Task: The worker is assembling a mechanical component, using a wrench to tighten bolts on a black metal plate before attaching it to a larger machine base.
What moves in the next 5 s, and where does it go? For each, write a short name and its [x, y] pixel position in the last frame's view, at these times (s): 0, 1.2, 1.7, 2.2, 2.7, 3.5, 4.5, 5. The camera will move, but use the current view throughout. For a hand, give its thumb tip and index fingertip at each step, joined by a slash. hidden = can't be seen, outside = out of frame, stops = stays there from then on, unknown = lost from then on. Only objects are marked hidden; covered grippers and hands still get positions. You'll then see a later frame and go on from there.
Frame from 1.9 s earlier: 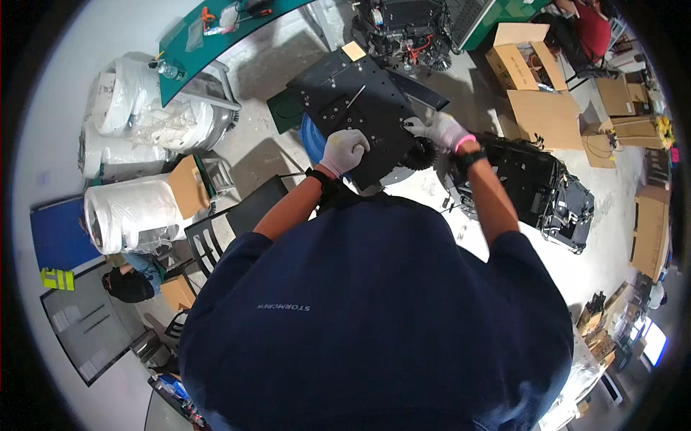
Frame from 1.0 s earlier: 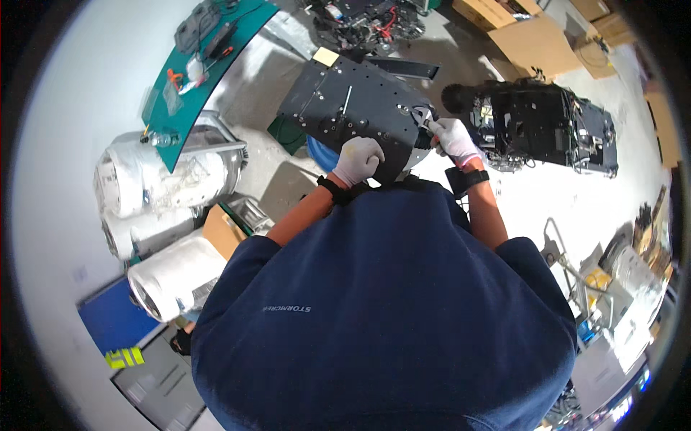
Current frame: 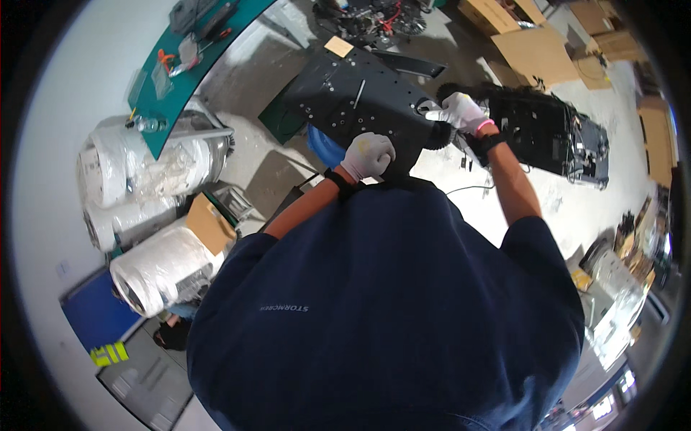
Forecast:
adjustable wrench with orange handle: [447, 114] [440, 134] [436, 129] [443, 117] [427, 86] [436, 135] [442, 107] [427, 84]
right hand: [426, 115]/[445, 114] [437, 124]/[435, 135] [421, 117]/[433, 137] [426, 116]/[445, 119] [430, 101]/[443, 89] [432, 127]/[430, 138] [427, 111]/[445, 116] [429, 97]/[442, 86]

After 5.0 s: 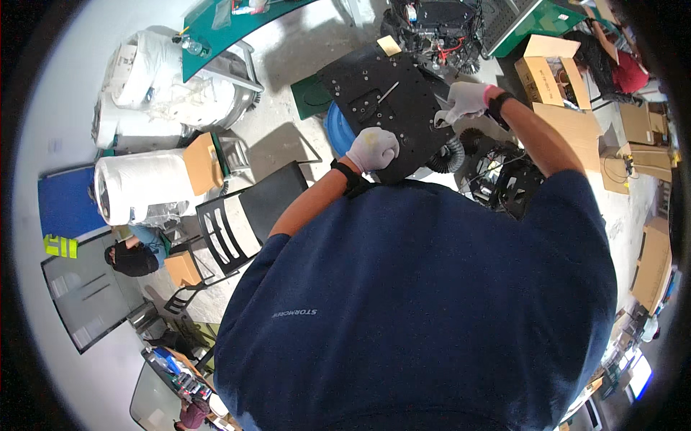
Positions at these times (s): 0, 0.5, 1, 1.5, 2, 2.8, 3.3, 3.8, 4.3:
adjustable wrench with orange handle: [453, 111] [448, 162] [445, 153] [454, 134] [450, 114] [444, 161] [442, 155] [451, 148] [452, 112]
right hand: [451, 124]/[467, 118] [446, 152]/[443, 161] [439, 137]/[442, 158] [441, 133]/[458, 142] [448, 127]/[463, 122] [444, 149]/[440, 159] [436, 139]/[435, 157] [439, 136]/[450, 151] [449, 123]/[464, 118]

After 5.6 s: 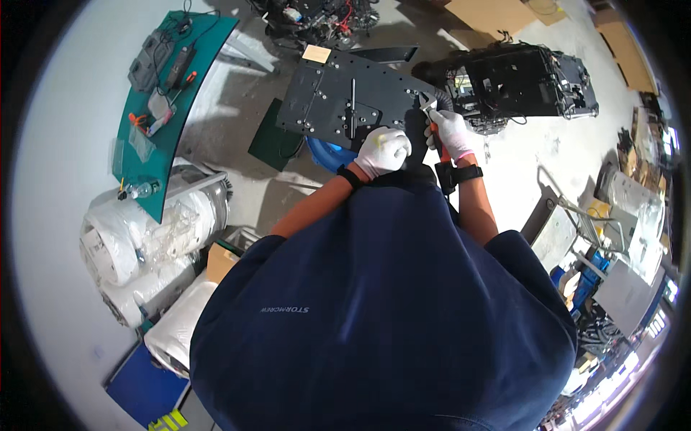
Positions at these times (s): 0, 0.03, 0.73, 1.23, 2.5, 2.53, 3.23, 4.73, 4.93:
adjustable wrench with orange handle: [434, 125] [434, 125] [425, 125] [415, 122] [436, 105] [436, 103] [413, 66] [425, 115] [427, 118]
left hand: [401, 146]/[402, 152] [402, 146]/[402, 151] [401, 142]/[402, 144] [394, 143]/[395, 148] [394, 147]/[399, 149] [394, 146]/[399, 149] [385, 140]/[389, 142] [404, 138]/[405, 141] [407, 140]/[408, 142]
right hand: [431, 112]/[428, 123] [431, 111]/[427, 123] [423, 108]/[417, 117] [417, 104]/[411, 113] [420, 100]/[431, 113] [420, 99]/[432, 110] [414, 78]/[416, 71] [419, 98]/[420, 111] [419, 95]/[421, 114]

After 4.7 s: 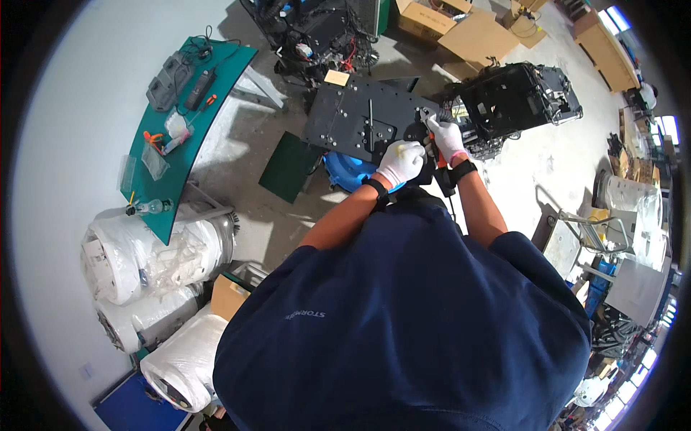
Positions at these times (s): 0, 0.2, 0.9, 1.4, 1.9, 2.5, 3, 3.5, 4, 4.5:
adjustable wrench with orange handle: [433, 136] [435, 137] [431, 137] [431, 134] [437, 112] [420, 89] [443, 113] [436, 146] [429, 142] [426, 138]
right hand: [427, 120]/[428, 133] [427, 116]/[430, 134] [428, 118]/[424, 139] [422, 119]/[425, 137] [425, 113]/[435, 115] [418, 101]/[423, 92] [440, 105]/[439, 113] [435, 132]/[428, 140] [430, 128]/[424, 137] [427, 124]/[422, 133]

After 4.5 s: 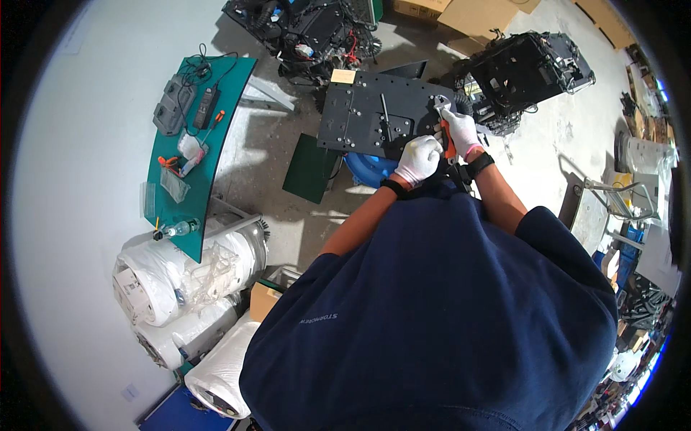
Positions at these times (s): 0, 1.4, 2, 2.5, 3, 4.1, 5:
adjustable wrench with orange handle: [445, 125] [457, 112] [457, 132] [451, 133] [448, 128] [453, 125] [449, 88]
right hand: [444, 110]/[440, 120] [447, 106]/[455, 117] [451, 118]/[450, 130] [447, 117]/[443, 127] [445, 108]/[442, 122] [444, 108]/[446, 124] [446, 94]/[456, 94]

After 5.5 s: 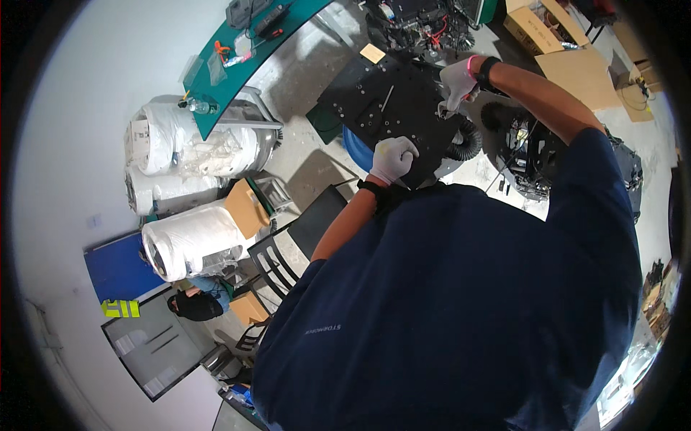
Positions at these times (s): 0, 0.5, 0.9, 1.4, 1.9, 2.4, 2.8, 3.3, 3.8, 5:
adjustable wrench with orange handle: [451, 95] [488, 86] [454, 158] [437, 145] [442, 138] [443, 138] [441, 138] [438, 142] [440, 150] [459, 98]
left hand: [406, 153]/[412, 156] [409, 157]/[414, 162] [406, 159]/[410, 167] [398, 156]/[403, 161] [395, 160]/[402, 166] [394, 160]/[401, 166] [395, 160]/[401, 166] [396, 157]/[402, 162] [395, 159]/[403, 163] [401, 151]/[408, 153]
right hand: [454, 109]/[467, 102] [478, 84]/[483, 93] [460, 143]/[452, 147] [444, 129]/[437, 131] [449, 121]/[442, 126] [453, 119]/[445, 121] [453, 120]/[443, 123] [448, 123]/[440, 127] [443, 135]/[435, 140] [461, 98]/[458, 95]

